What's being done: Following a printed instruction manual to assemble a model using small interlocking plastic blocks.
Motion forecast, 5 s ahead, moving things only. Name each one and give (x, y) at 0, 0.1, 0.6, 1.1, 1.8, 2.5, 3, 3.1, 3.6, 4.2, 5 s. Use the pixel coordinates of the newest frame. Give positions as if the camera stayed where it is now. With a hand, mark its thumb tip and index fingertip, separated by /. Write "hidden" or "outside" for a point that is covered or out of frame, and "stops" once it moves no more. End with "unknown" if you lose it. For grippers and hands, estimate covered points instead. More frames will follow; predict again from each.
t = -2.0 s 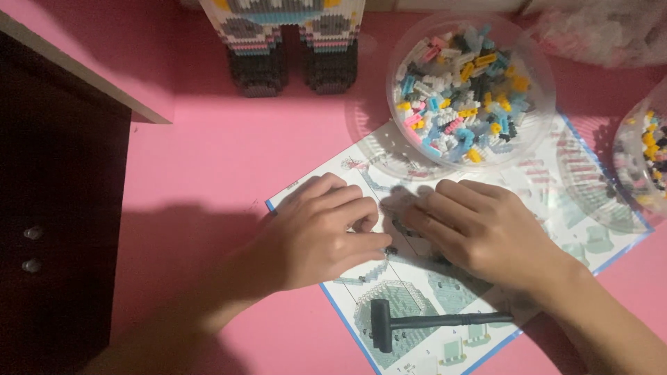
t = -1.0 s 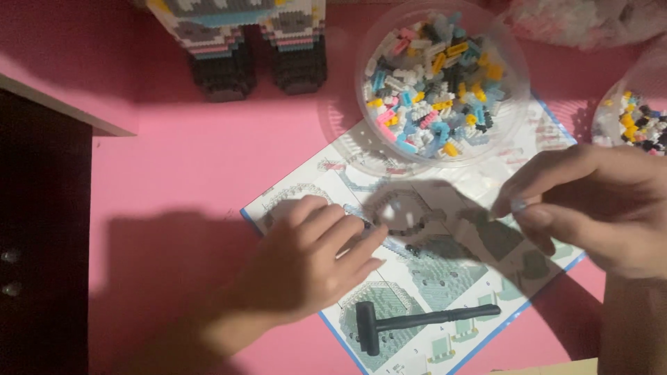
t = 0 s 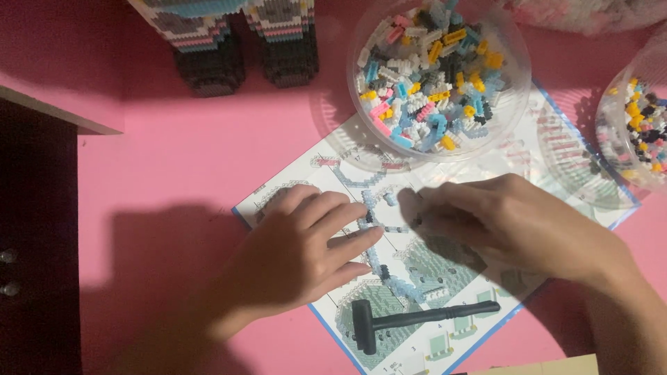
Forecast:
light blue and black block assembly: (374, 255) (373, 256) (372, 260) (378, 270) (382, 276) (378, 287) (379, 288) (380, 288) (380, 291) (380, 289) (376, 295)
small translucent blue block: (463, 209) (454, 211) (414, 222) (398, 223) (386, 224) (384, 232) (382, 237) (381, 236) (380, 237) (379, 237) (380, 242)
left hand: (364, 264)/(376, 228) (364, 264)/(375, 228) (352, 263)/(377, 220) (353, 276)/(372, 227) (385, 262)/(364, 216) (389, 282)/(373, 235) (391, 283)/(373, 236) (391, 284)/(373, 236) (394, 283)/(373, 236) (391, 284)/(374, 231) (388, 296)/(373, 243)
right hand: (436, 234)/(427, 219) (427, 237)/(415, 216) (430, 243)/(425, 217) (415, 246)/(411, 220) (399, 249)/(387, 216) (397, 249)/(387, 229) (393, 248)/(381, 232) (391, 249)/(382, 232) (393, 256)/(388, 234) (395, 252)/(384, 227) (390, 262)/(380, 240)

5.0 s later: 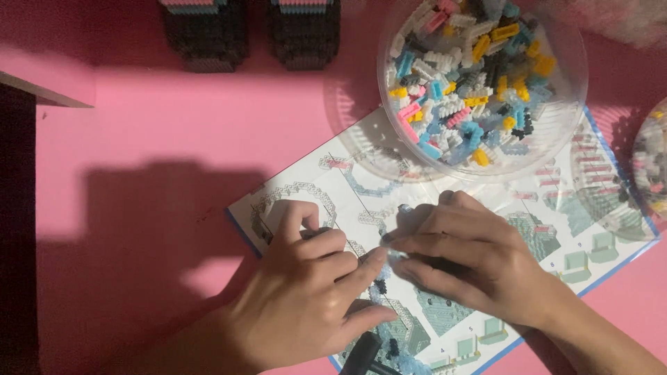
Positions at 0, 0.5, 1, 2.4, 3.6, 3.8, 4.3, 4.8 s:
right hand: (404, 276)/(395, 251) (398, 276)/(391, 254) (398, 272)/(392, 254) (402, 274)/(393, 249) (397, 270)/(394, 247) (395, 273)/(390, 246) (394, 272)/(390, 246) (392, 268)/(387, 243)

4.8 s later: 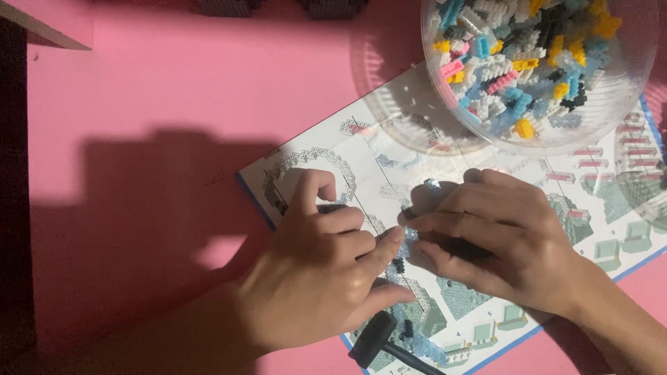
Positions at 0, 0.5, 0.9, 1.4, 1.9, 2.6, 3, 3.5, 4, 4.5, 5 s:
small translucent blue block: (431, 183) (431, 183) (431, 183) (431, 183) (433, 204) (434, 232) (439, 232) (428, 226) (420, 227) stops
left hand: (415, 296)/(402, 231) (413, 295)/(401, 231) (413, 294)/(401, 230) (415, 294)/(401, 235) (416, 292)/(405, 231) (417, 299)/(418, 235) (413, 302)/(417, 236) (419, 303)/(411, 222) (418, 304)/(409, 219) stops
right hand: (419, 255)/(416, 229) (419, 254)/(417, 227) (418, 255)/(415, 225) (424, 257)/(415, 230) (425, 245)/(435, 232) (443, 249)/(440, 218) (448, 265)/(441, 221) (442, 253)/(437, 224) (429, 250)/(422, 222) (429, 246)/(424, 220) (432, 247)/(423, 216)

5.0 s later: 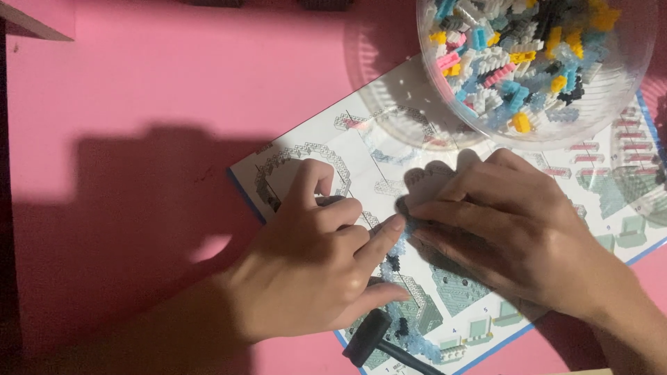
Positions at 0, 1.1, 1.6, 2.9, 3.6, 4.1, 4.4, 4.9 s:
light blue and black block assembly: (396, 293) (396, 296) (400, 304) (407, 305) stops
small translucent blue block: (411, 224) hidden hidden hidden (425, 232) stops
left hand: (410, 297)/(399, 216) (412, 296)/(425, 223) (416, 304)/(415, 210) (421, 304)/(427, 219) (84, 39)/outside (353, 181)/(363, 108) (351, 179)/(363, 97) (353, 177)/(363, 88)
right hand: (423, 246)/(414, 215) (411, 352)/(427, 344) (508, 321)/(543, 297) (453, 273)/(474, 171) (551, 319)/(560, 250) (499, 348)/(509, 310) (532, 323)/(551, 280) (624, 91)/(622, 52)

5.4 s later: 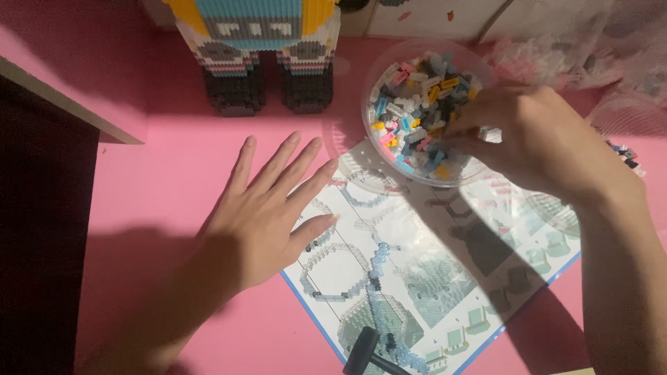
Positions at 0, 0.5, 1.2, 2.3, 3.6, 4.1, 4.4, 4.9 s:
left hand: (329, 221)/(329, 159) (333, 221)/(331, 158) (332, 223)/(330, 159) (380, 280)/(375, 236) (379, 279)/(376, 239) (377, 279)/(370, 249) (379, 280)/(377, 243) (379, 282)/(374, 245)
right hand: (463, 146)/(455, 128) (491, 119)/(486, 100) (464, 166)/(451, 146) (413, 276)/(393, 238) (399, 264)/(393, 239) (398, 259)/(379, 238) (395, 255)/(388, 244) (419, 308)/(429, 294)

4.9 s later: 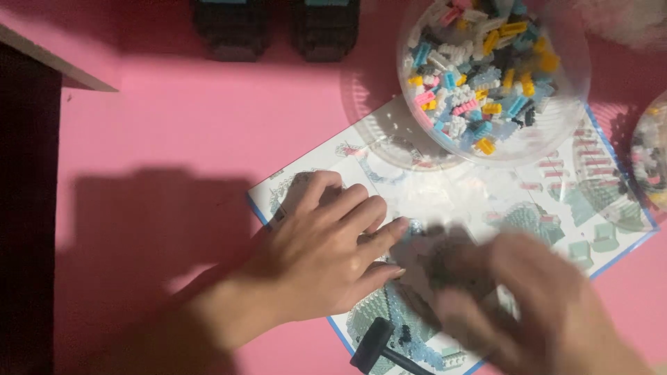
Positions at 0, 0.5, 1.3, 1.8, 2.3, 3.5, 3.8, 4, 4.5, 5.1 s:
black toy hammer: (409, 365) (412, 364) (451, 302) (480, 257) (478, 257) (562, 216) (560, 227) stops
light blue and black block assembly: (395, 299) (395, 298) (398, 295) (396, 297) (398, 295) (418, 296) (402, 283) (423, 290) (376, 305) (383, 306)
left hand: (401, 269)/(399, 223) (399, 260)/(409, 235) (408, 272)/(412, 241) (407, 270)/(404, 247) (409, 269)/(404, 245) (421, 293)/(375, 234) (414, 323)/(372, 237) (377, 209)/(346, 173) (353, 189)/(342, 122) (357, 179)/(327, 149)
right hand: (443, 299)/(457, 284) (455, 357)/(459, 350) (526, 371)/(515, 367) (515, 292)/(517, 285) (515, 295)/(524, 292) (595, 252)/(621, 245) (411, 335)/(431, 294) (430, 313)/(429, 292) (360, 335)/(372, 311) (409, 337)/(452, 314)

